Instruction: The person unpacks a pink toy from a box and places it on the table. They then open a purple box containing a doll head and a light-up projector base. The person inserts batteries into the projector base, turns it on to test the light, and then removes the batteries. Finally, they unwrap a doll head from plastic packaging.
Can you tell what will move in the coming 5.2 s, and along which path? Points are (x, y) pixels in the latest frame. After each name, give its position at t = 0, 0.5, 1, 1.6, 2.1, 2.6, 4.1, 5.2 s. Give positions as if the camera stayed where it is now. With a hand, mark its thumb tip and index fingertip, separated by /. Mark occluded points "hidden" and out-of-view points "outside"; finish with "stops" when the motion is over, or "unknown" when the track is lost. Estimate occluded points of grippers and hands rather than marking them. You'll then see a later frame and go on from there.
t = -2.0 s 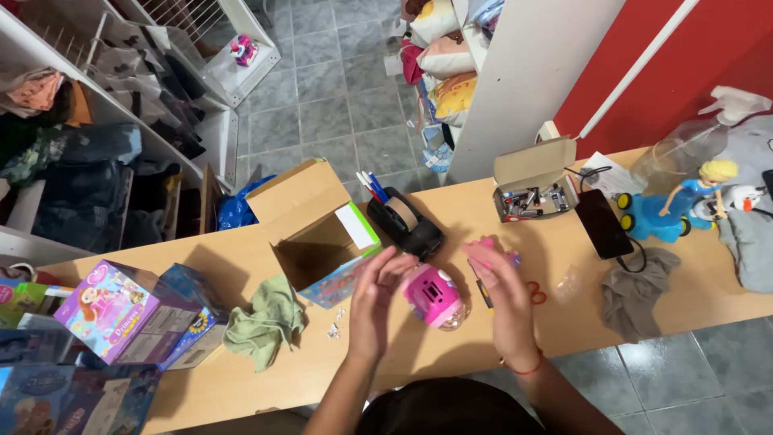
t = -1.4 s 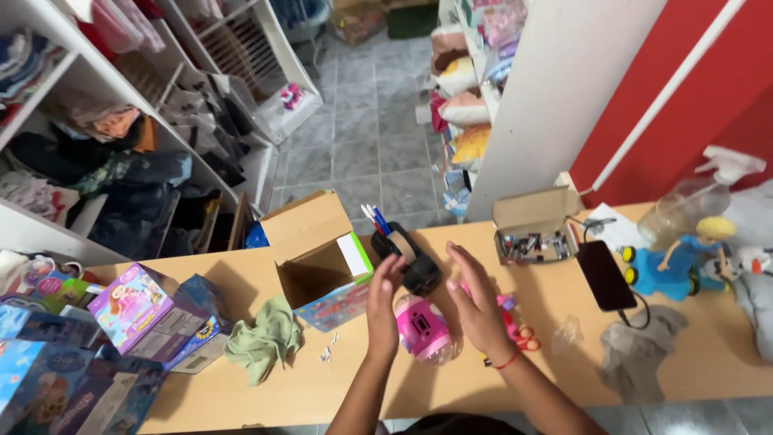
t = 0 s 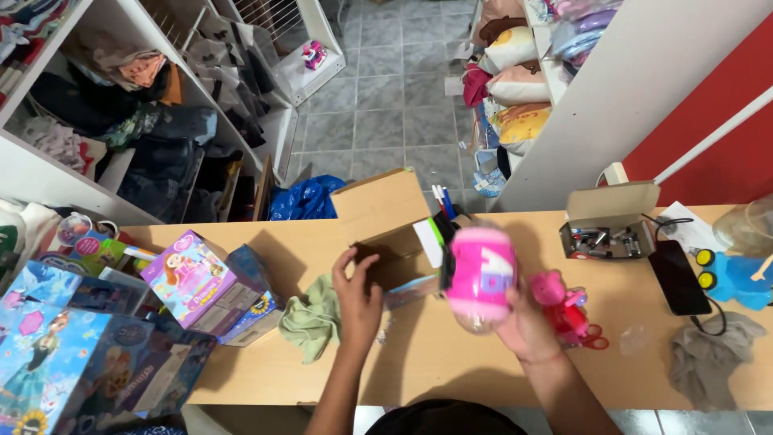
blue and green Peppa Pig box: (393, 251) (388, 243) (390, 243) (408, 253) (413, 261) (410, 257) (419, 268) (421, 268)
pink round toy base: (481, 278) (396, 251) (398, 262) (408, 279) (415, 279) (415, 279) hidden hidden
Peppa Pig figure: (560, 306) (560, 306) (560, 306) (560, 306) (560, 306) (552, 288) (420, 282) hidden
left hand: (371, 292)/(377, 258) (370, 291)/(365, 269) (372, 285)/(360, 263) (370, 286)/(363, 261) (374, 290)/(367, 266) (369, 287)/(366, 267) (403, 304)/(393, 272) (397, 292)/(391, 275)
right hand: (506, 292)/(486, 244) (380, 283)/(417, 211) (414, 301)/(382, 251) (424, 310)/(391, 272) (481, 275)/(486, 245) (530, 294)/(572, 283) (456, 283)/(441, 266) (462, 292)/(448, 278)

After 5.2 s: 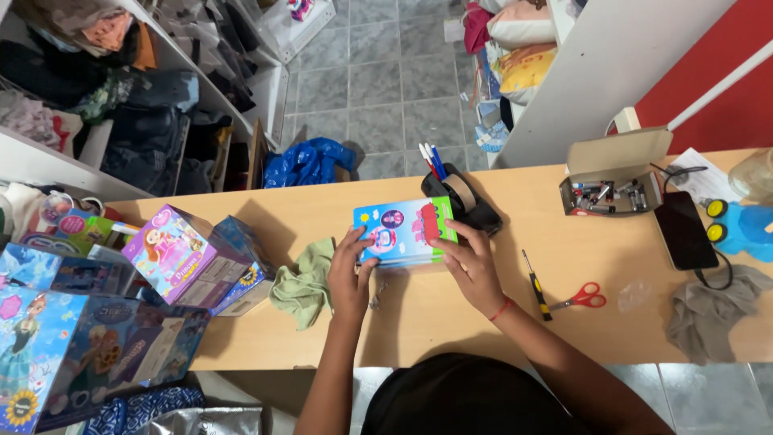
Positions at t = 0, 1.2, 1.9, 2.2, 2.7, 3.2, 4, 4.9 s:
blue and green Peppa Pig box: (406, 232) (425, 283) (465, 321) (465, 321) (465, 321) (465, 321) (473, 316) (463, 315)
left hand: (378, 259)/(372, 241) (414, 332)/(396, 314) (469, 256)/(470, 232) (467, 250)/(472, 229) (464, 245)/(474, 228) (453, 244)/(458, 230) (520, 368)/(511, 368) (506, 353)/(497, 350)
right hand: (446, 255)/(431, 242) (471, 301)/(467, 297) (469, 219)/(468, 219) (497, 238)/(499, 243) (486, 236)/(487, 244) (544, 242)/(537, 260) (547, 332)/(537, 321) (524, 360)/(518, 331)

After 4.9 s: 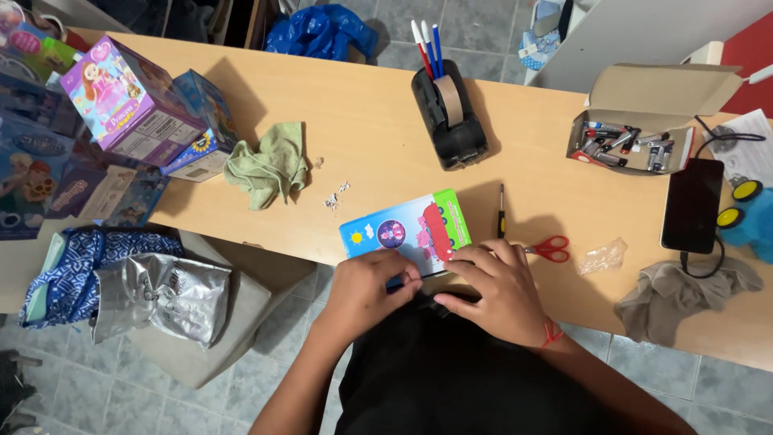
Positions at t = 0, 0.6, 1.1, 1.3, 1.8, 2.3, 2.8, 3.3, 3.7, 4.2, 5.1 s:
blue and green Peppa Pig box: (406, 236) (405, 237) (408, 236) (409, 236) (408, 231) (407, 232) (407, 228) (404, 228) (404, 228) (399, 227) (415, 220)
left hand: (419, 283)/(411, 278) (413, 289)/(408, 294) (409, 284)/(403, 288) (408, 281)/(400, 281) (405, 264)/(396, 261) (406, 269)/(398, 266) (402, 257)/(397, 254) (400, 253)/(392, 253) (398, 255)/(385, 248) (391, 252)/(387, 252) (386, 278)/(385, 207)
right hand: (440, 294)/(444, 265) (444, 290)/(444, 269) (446, 282)/(448, 279) (446, 285)/(452, 284) (435, 276)/(447, 281) (437, 277)/(450, 280) (438, 267)/(459, 277) (440, 268)/(461, 280) (424, 290)/(415, 264) (440, 289)/(427, 270) (349, 397)/(359, 377)

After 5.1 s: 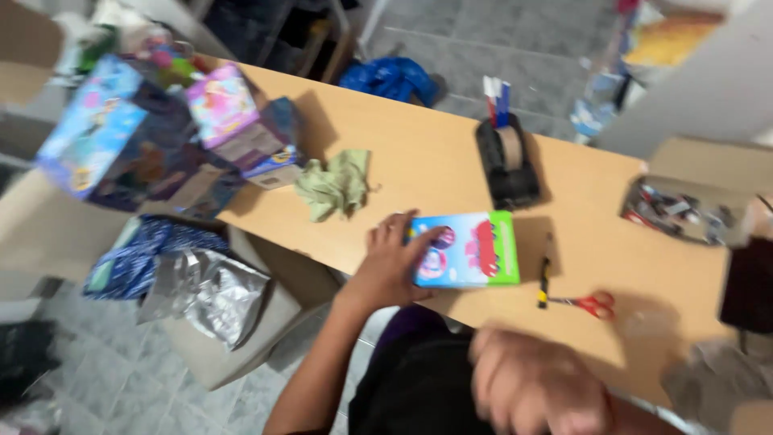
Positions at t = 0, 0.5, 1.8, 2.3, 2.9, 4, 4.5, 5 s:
blue and green Peppa Pig box: (464, 250) (390, 244) (69, 303) (134, 347) (183, 346) (171, 346) (171, 344) (187, 335)
purple princess box: (233, 117) (233, 117) (233, 117) (233, 117) hidden (242, 90) (259, 113) (354, 170)
left hand: (432, 298)/(443, 229) (355, 296)/(340, 226) (83, 314)/(26, 334) (154, 336)/(121, 368) (201, 349)/(171, 364) (186, 351)/(147, 366) (186, 344)/(149, 362) (230, 292)/(209, 287)
right hand: (417, 371)/(419, 363) (355, 366)/(374, 380) (331, 249)/(329, 252) (352, 253)/(353, 258) (293, 185)/(290, 182) (244, 114)/(217, 67) (247, 144)/(252, 91) (378, 191)/(362, 199)

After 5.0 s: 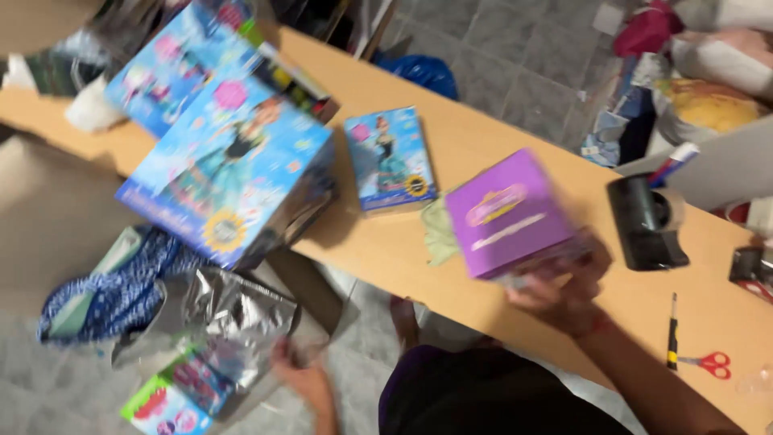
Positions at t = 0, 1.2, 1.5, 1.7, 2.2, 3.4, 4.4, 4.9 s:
purple princess box: (513, 217) (756, 396) outside (760, 400) outside outside (667, 221) (613, 197)
lilac doll body with red base: hidden hidden hidden hidden hidden outside (713, 356) (697, 365)
doll head with auburn hair: hidden hidden (722, 387) (659, 362) hidden outside (608, 245) (608, 245)
black battery cover: hidden hidden hidden hidden hidden hidden (767, 379) (743, 383)
left hand: (316, 348)/(285, 342) (747, 430)/outside (725, 431)/outside (703, 426)/(771, 406) outside outside/(731, 375) (609, 269)/(574, 164) (550, 246)/(537, 167)
right hand: (559, 250)/(546, 259) outside/(760, 362) outside outside (739, 414)/(761, 388) outside (735, 329)/(708, 309) (706, 345)/(694, 340)

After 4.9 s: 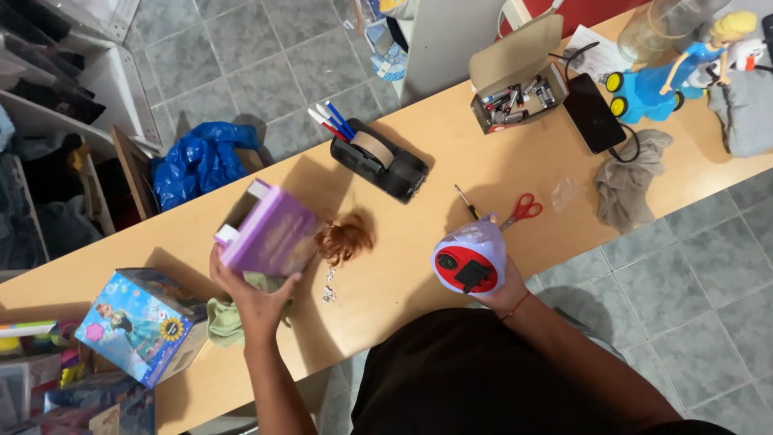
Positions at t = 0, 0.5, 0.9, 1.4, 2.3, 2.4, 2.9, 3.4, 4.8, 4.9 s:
lilac doll body with red base: (471, 260) (458, 281) (435, 301) (490, 273) (480, 244) (479, 241) (457, 273) (468, 276) (488, 276) (489, 276)
black battery cover: (472, 275) (470, 294) (441, 303) (510, 278) (531, 258) (519, 253) (509, 196) stops
left hand: (300, 277)/(216, 247) (325, 296)/(305, 282) (393, 286)/(410, 269) (448, 292)/(442, 258) (474, 281)/(444, 254) (469, 278)/(449, 248) (426, 294)/(438, 258) (432, 286)/(449, 259) (493, 310)/(431, 287) (497, 311)/(432, 289)
right hand: (468, 237)/(455, 243) (435, 247)/(437, 255) (443, 265)/(413, 274) (550, 250)/(534, 242) (518, 277)/(519, 259) (513, 276)/(513, 258) (506, 191)/(493, 187) (499, 114)/(487, 103) (528, 284)/(526, 281) (530, 286)/(527, 283)

